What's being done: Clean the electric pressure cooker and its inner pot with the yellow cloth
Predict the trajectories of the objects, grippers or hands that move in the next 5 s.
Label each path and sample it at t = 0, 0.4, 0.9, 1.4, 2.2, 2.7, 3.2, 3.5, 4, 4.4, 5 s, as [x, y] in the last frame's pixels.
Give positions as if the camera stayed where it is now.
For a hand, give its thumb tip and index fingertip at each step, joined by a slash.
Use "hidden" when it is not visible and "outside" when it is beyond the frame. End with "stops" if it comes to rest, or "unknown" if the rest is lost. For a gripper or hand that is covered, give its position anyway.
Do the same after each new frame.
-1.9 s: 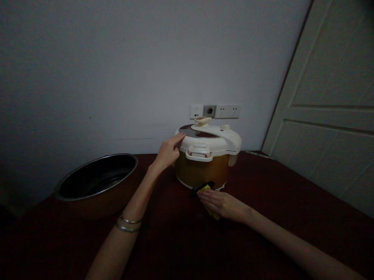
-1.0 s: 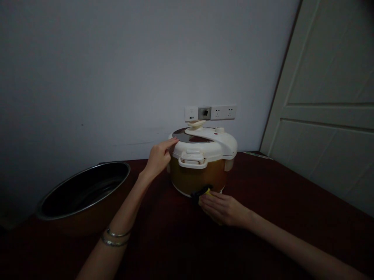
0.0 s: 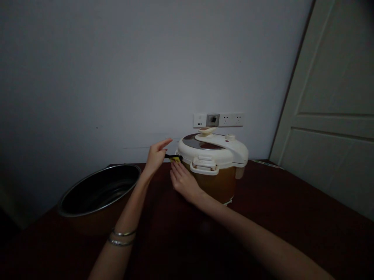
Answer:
yellow cloth: [176, 160] [176, 164] [213, 180] [228, 193] [205, 209] [229, 211] [195, 181] [176, 168] [176, 163] [178, 160] [201, 185]
left hand: [166, 152]/[174, 139] [166, 158]/[173, 148] [178, 148]/[176, 143] [180, 150]/[177, 145] [181, 151]/[180, 145] [177, 151]/[181, 147] [165, 149]/[173, 149] [161, 149]/[169, 149] [161, 148]/[169, 149] [163, 149]/[171, 152] [164, 150]/[171, 153]
right hand: [173, 178]/[171, 171] [176, 184]/[172, 178] [219, 199]/[209, 192] [233, 206]/[223, 200] [205, 217]/[201, 214] [230, 220]/[222, 212] [196, 198]/[189, 190] [173, 186]/[172, 179] [175, 181]/[172, 174] [176, 181]/[173, 173] [206, 202]/[196, 194]

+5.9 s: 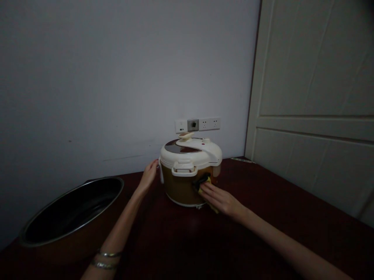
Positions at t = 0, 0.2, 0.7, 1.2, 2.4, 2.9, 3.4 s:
yellow cloth: [205, 189] [211, 189] [217, 193] hidden [161, 191] [185, 212] [217, 241]
right hand: [211, 202]/[201, 195] [216, 199]/[206, 188] [222, 203]/[213, 190] unknown

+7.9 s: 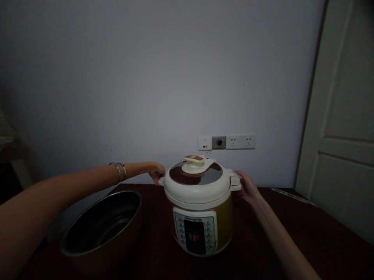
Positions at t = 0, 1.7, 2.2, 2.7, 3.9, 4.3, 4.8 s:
white and gold electric pressure cooker: [200, 205] [193, 200] stops
yellow cloth: hidden hidden hidden [233, 170] [234, 174] [239, 180] [235, 170]
left hand: [167, 181]/[165, 181] [209, 191]/[210, 192] [213, 192]/[215, 193] [211, 196]/[215, 192] stops

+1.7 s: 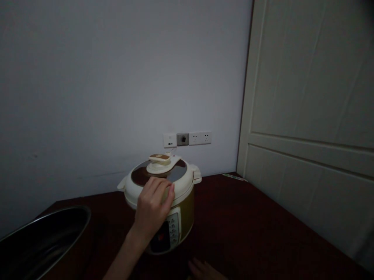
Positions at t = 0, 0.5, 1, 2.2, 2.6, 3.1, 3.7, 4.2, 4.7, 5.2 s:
yellow cloth: hidden hidden [195, 164] [195, 167] [200, 172] [196, 164] [194, 163] [202, 172] [200, 178] [199, 167]

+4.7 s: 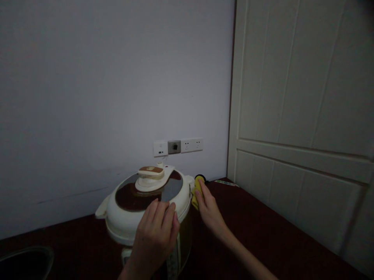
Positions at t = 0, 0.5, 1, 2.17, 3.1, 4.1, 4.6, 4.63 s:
yellow cloth: [198, 191] [196, 179] [190, 174] [195, 242] hidden [195, 222] [192, 233] [194, 234]
left hand: [173, 214]/[176, 206] [173, 214]/[176, 208] [173, 214]/[176, 209] [172, 217]/[177, 202] [152, 244]/[151, 244] stops
right hand: [197, 188]/[195, 179] [193, 179]/[189, 174] [190, 171]/[185, 172] [194, 247]/[194, 226] unknown

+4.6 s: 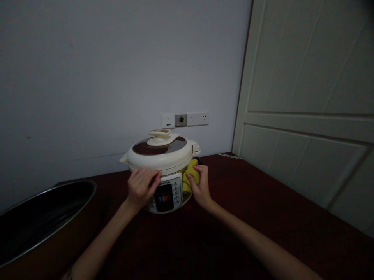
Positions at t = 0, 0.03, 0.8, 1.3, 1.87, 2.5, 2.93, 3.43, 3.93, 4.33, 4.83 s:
yellow cloth: [191, 176] [193, 178] [194, 184] [195, 187] [193, 180] [189, 179] [196, 179] [196, 182] [189, 200] [187, 202] [171, 246]
left hand: [159, 175]/[159, 176] [159, 175]/[160, 176] [158, 175]/[159, 175] [159, 175]/[159, 176] [159, 175]/[159, 176] [158, 175]/[160, 176] [158, 176]/[159, 177] [158, 175]/[160, 176] [158, 175]/[159, 176] [158, 176]/[159, 177] [128, 181]/[127, 169]

